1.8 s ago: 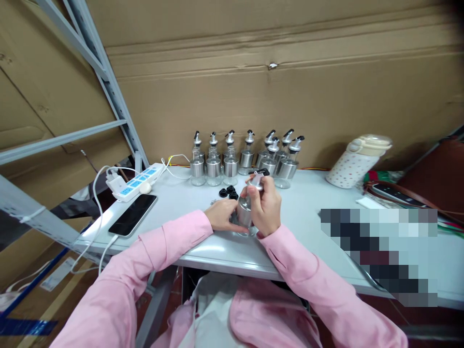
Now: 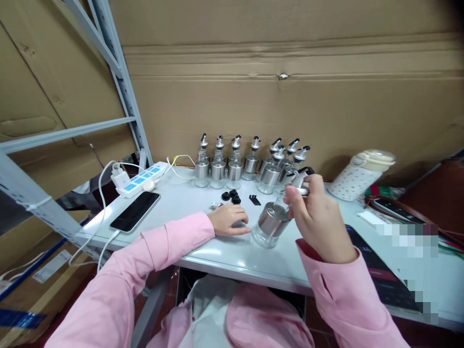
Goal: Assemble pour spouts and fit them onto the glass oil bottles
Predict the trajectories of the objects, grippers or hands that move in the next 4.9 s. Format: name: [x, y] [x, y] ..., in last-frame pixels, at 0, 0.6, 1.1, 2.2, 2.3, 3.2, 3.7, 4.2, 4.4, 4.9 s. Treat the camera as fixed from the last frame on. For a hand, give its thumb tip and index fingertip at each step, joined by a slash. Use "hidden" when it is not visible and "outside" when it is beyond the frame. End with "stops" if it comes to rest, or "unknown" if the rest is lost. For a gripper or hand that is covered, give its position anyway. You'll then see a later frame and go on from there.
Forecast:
glass oil bottle with steel sleeve: [273, 221] [268, 174] [254, 174] stops
silver pour spout: [299, 185] [284, 138] [263, 151] [236, 188] [237, 189] [238, 206] [237, 200] stops
small black spout cap: [307, 171] [289, 128] [265, 142] [237, 179] [238, 179] [252, 179] [260, 179] [262, 194] [266, 198] [260, 199]
left hand: [251, 232]/[245, 227] [245, 216]/[241, 215] [244, 215]/[244, 213] [234, 195]/[235, 188] [235, 197]/[236, 189] [248, 216]/[240, 206] [241, 208]/[238, 199] stops
right hand: [287, 187]/[292, 188] [272, 141]/[275, 141] [256, 153]/[260, 155] [241, 189]/[237, 176] [241, 190]/[235, 176] [238, 197]/[246, 202] [261, 181]/[258, 182] [269, 194]/[263, 195] [269, 194]/[261, 197] [269, 197]/[259, 199]

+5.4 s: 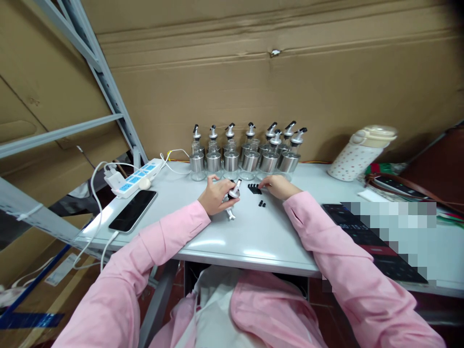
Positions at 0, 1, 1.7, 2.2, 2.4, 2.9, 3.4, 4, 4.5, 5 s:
left hand: [238, 199]/[235, 189] [240, 199]/[237, 191] [240, 200]/[238, 191] [240, 200]/[238, 192] [240, 200]/[238, 192] [240, 201]/[238, 192] [241, 202]/[240, 193] [241, 202]/[238, 194] [235, 188]/[231, 188] [234, 186]/[232, 183]
right hand: [268, 185]/[258, 189] [245, 184]/[241, 189] [255, 185]/[257, 187] [261, 200]/[270, 194] [261, 202]/[267, 200] [259, 199]/[264, 201] [243, 187]/[244, 193] [243, 187]/[245, 194] [234, 194]/[236, 190] [244, 181]/[251, 195]

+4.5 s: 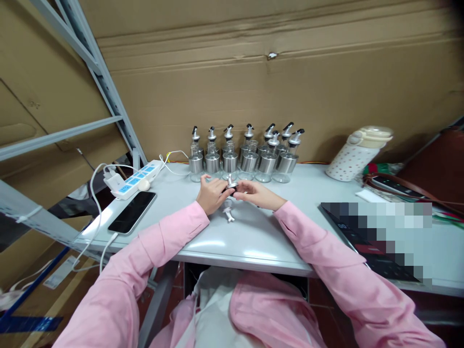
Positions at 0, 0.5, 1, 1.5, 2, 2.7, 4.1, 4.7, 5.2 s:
silver pour spout: [231, 183] [240, 186] [237, 187] [239, 186] [231, 180] [222, 175] [221, 199] [228, 208] [232, 213]
black rubber spout stopper: hidden [246, 189] [243, 187] [239, 184] [235, 182] [230, 175] [234, 188] stops
left hand: [233, 189]/[229, 189] [232, 187]/[230, 184] [234, 190]/[228, 191] [236, 185]/[233, 193] [228, 174]/[224, 186] [225, 164]/[214, 180] [226, 193]/[225, 196] [235, 206]/[231, 207] [220, 181]/[223, 191]
right hand: [232, 195]/[234, 191] [242, 182]/[249, 196] [240, 185]/[245, 193] [237, 174]/[248, 192] [233, 175]/[233, 186] [233, 180]/[230, 178] [240, 189]/[234, 186] [240, 190]/[235, 190] [243, 194]/[233, 193]

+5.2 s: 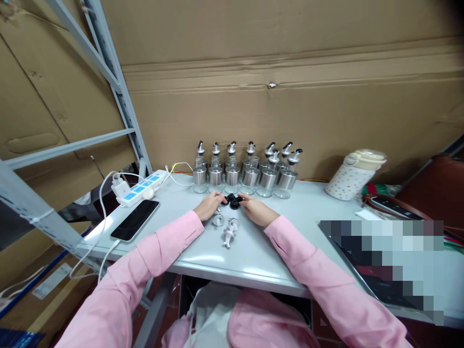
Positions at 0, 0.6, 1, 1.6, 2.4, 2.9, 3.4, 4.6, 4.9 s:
glass oil bottle with steel sleeve: [268, 180] [268, 180] [268, 180] [268, 180] [267, 181] [270, 196] [249, 215] stops
silver pour spout: [274, 158] [274, 158] [274, 158] [274, 158] [275, 158] [287, 165] [257, 187] [255, 183] [265, 176]
silver pour spout: [228, 239] [228, 239] [228, 239] [227, 227] stops
left hand: [223, 194]/[225, 203] [228, 201]/[231, 202] [238, 242]/[243, 214] [236, 216]/[238, 204] [228, 199]/[231, 205] [241, 234]/[245, 217] [241, 230]/[236, 218] [253, 239]/[248, 216] [253, 239]/[248, 216]
right hand: [245, 207]/[235, 206] [242, 209]/[235, 213] [244, 205]/[234, 202] [240, 207]/[232, 207] [269, 160]/[274, 157] [283, 167]/[279, 164] [256, 191]/[250, 187] [256, 188]/[247, 183] [269, 180]/[256, 179]

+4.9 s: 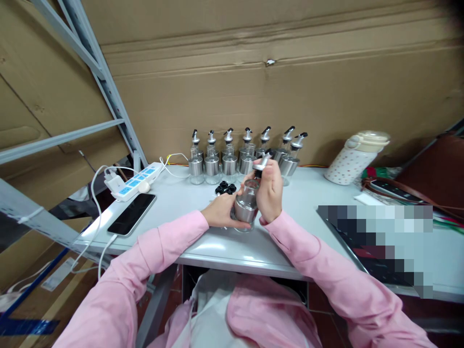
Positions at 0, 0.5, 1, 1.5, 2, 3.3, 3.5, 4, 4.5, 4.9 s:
glass oil bottle with steel sleeve: [246, 207] [245, 207] [278, 177] [272, 175] [263, 166] stops
silver pour spout: [262, 163] [269, 178] [311, 154] [296, 154] [283, 158] [231, 189] stops
left hand: [251, 228]/[246, 205] [250, 228]/[241, 207] [245, 217]/[248, 208] [244, 217]/[247, 209] [241, 210]/[243, 208] [234, 196]/[231, 187] stops
right hand: [266, 167]/[253, 167] [246, 192]/[261, 173] [280, 156]/[306, 149] [276, 162]/[292, 153] [271, 167]/[279, 158] [249, 190]/[244, 190] [248, 190]/[243, 190] [246, 192]/[243, 191] [257, 194]/[256, 197] [258, 202]/[257, 204]

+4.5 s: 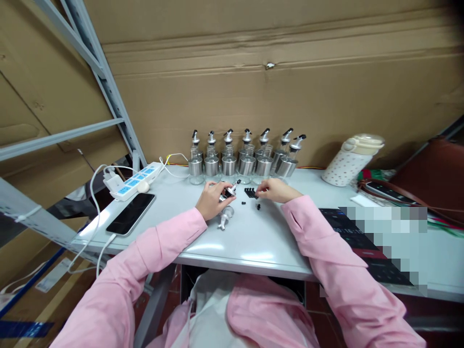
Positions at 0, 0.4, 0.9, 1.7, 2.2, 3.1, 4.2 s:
small black spout plug: [244, 203] [244, 203] [244, 203] [243, 202] [262, 205] hidden hidden
right hand: [256, 194]/[255, 197] [256, 202]/[255, 204] [246, 233]/[246, 229] [246, 203]/[241, 202] [267, 205]/[263, 208] [267, 204]/[257, 205] [258, 202]/[253, 201]

